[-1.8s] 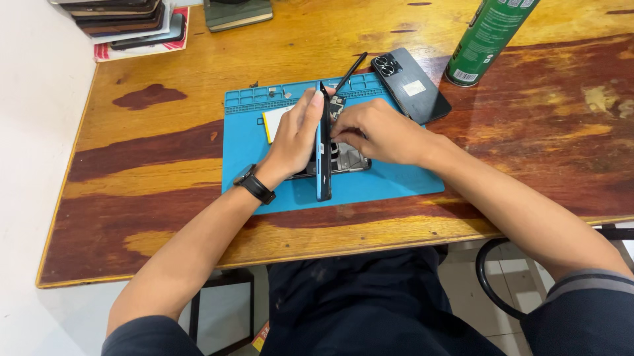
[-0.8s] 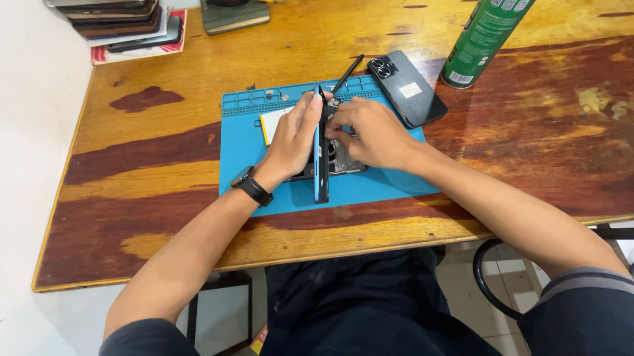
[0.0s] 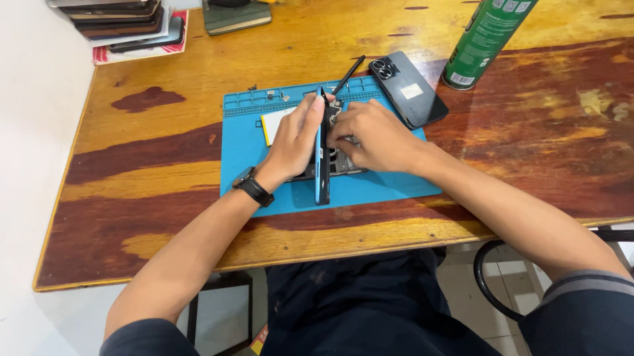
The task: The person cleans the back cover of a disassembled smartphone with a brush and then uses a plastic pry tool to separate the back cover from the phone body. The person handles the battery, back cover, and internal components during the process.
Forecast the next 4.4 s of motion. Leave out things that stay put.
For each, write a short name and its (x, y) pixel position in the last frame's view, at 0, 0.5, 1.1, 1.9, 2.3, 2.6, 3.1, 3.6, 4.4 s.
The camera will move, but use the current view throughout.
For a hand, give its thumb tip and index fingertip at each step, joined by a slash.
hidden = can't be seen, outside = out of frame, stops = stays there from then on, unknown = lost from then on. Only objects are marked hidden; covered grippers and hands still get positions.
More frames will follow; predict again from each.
black phone body with blue edge and barcode sticker: (322, 146) (322, 146) (323, 145) (320, 142) (317, 143) (319, 141) (321, 142) (321, 143) (313, 135)
left hand: (318, 99)/(332, 99) (317, 99)/(331, 102) (317, 99)/(331, 101) (307, 93)/(326, 92) (302, 93)/(323, 91) (305, 93)/(323, 93) (307, 96)/(325, 95) (307, 95)/(324, 95) (297, 88)/(312, 86)
right hand: (343, 145)/(335, 144) (341, 144)/(336, 145) (341, 144)/(335, 143) (339, 161)/(335, 159) (343, 158)/(339, 158) (342, 161)/(335, 159) (344, 162)/(335, 160) (341, 155)/(332, 153) (337, 146)/(328, 143)

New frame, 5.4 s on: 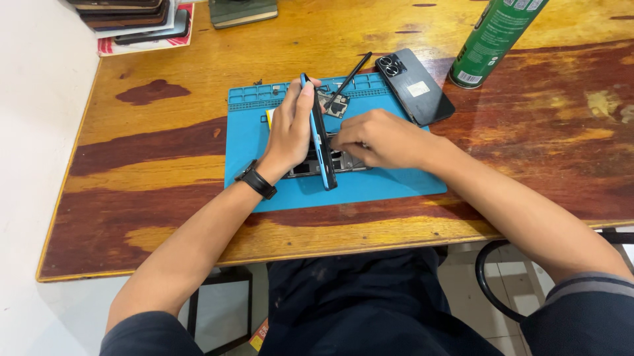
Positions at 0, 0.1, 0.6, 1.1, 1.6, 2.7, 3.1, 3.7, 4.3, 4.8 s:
right hand: (347, 151)/(336, 149) (347, 155)/(336, 153) (347, 152)/(334, 151) (346, 153)/(334, 151) (346, 149)/(334, 147) (351, 155)/(344, 156) (350, 157)/(343, 156) (349, 158)/(347, 159) (344, 158)/(342, 160) (345, 157)/(342, 158)

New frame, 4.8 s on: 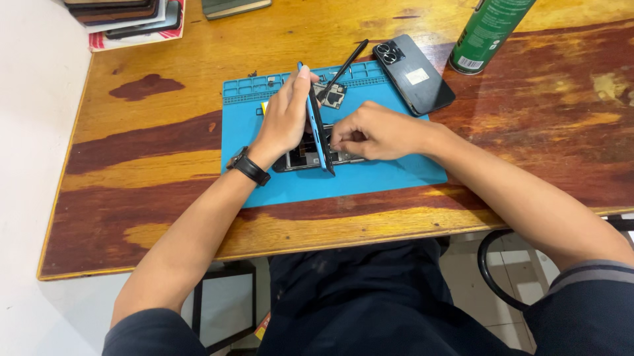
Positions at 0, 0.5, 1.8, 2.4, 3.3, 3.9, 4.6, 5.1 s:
black phone body with blue edge and barcode sticker: (317, 121) (318, 123) (315, 121) (319, 125) (312, 133) (318, 140) stops
left hand: (301, 71)/(316, 84) (302, 72)/(316, 83) (298, 72)/(314, 84) (303, 74)/(316, 86) (305, 79)/(331, 88) (320, 92)/(334, 100) (327, 94)/(329, 104) (330, 94)/(326, 105)
right hand: (342, 149)/(339, 150) (344, 151)/(339, 153) (341, 148)/(342, 149) (346, 150)/(345, 152) (337, 124)/(335, 126) (344, 97)/(340, 94) (343, 112)/(340, 108) (346, 118)/(344, 112)

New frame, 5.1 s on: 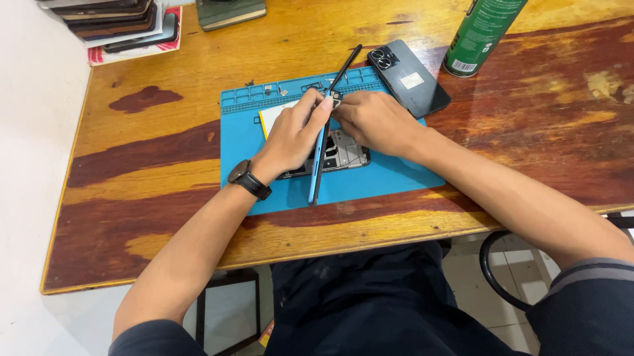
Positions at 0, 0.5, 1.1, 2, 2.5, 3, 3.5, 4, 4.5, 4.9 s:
black phone body with blue edge and barcode sticker: (321, 147) (320, 148) (321, 149) (311, 136) (298, 131) (296, 116) (290, 116) (298, 117) (299, 118) (273, 98)
left hand: (328, 101)/(324, 111) (330, 102)/(328, 111) (331, 103)/(331, 112) (294, 80)/(328, 96) (285, 73)/(326, 93) (270, 62)/(317, 59) (256, 76)/(303, 55) (270, 84)/(315, 56) (274, 76)/(314, 51) (233, 107)/(261, 34)
right hand: (344, 123)/(342, 118) (346, 126)/(344, 121) (347, 120)/(342, 114) (345, 101)/(344, 102) (339, 114)/(338, 111) (340, 124)/(339, 121) (337, 126)/(336, 121) (334, 141)/(325, 135) (333, 161)/(316, 152) (331, 125)/(324, 117)

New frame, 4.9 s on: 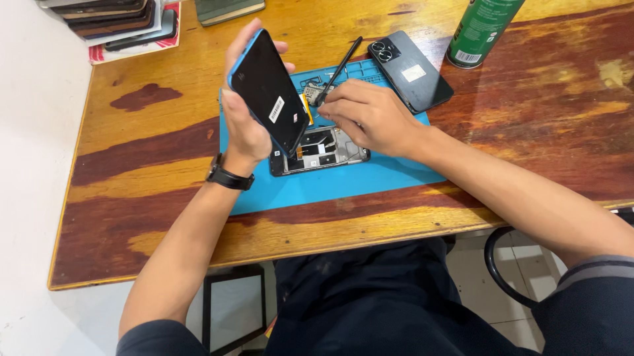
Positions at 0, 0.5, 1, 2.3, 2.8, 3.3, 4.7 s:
black phone body with blue edge and barcode sticker: (268, 93) (297, 107) (294, 108) (303, 106) (305, 103) (306, 103) (299, 96)
left hand: (227, 103)/(256, 27) (272, 117)/(318, 71) (266, 120)/(317, 76) (278, 132)/(316, 75) (283, 130)/(312, 75) (286, 130)/(313, 75) (290, 153)/(286, 70)
right hand: (329, 119)/(322, 111) (325, 136)/(317, 130) (322, 144)/(314, 140) (333, 129)/(327, 123) (330, 135)/(324, 131) (327, 134)/(324, 129) (329, 102)/(329, 106)

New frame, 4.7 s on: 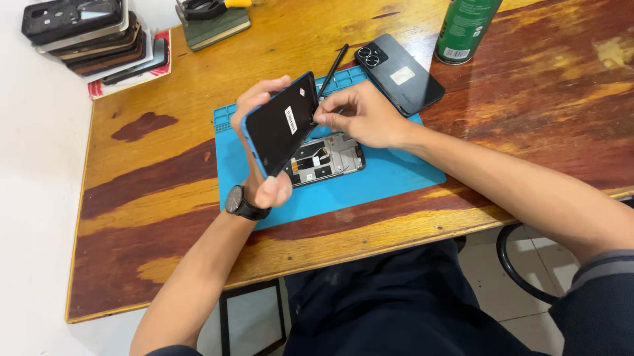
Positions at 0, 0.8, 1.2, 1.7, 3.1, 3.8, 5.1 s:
black phone body with blue edge and barcode sticker: (281, 123) (314, 109) (317, 112) stops
left hand: (277, 179)/(267, 97) (296, 138)/(313, 82) (306, 140)/(319, 83) (303, 135)/(320, 83) stops
right hand: (318, 118)/(319, 122) (347, 90)/(342, 86) (347, 93)/(343, 87) (347, 103)/(343, 96) (325, 138)/(325, 136) (326, 148)/(325, 143) (334, 136)/(325, 131)

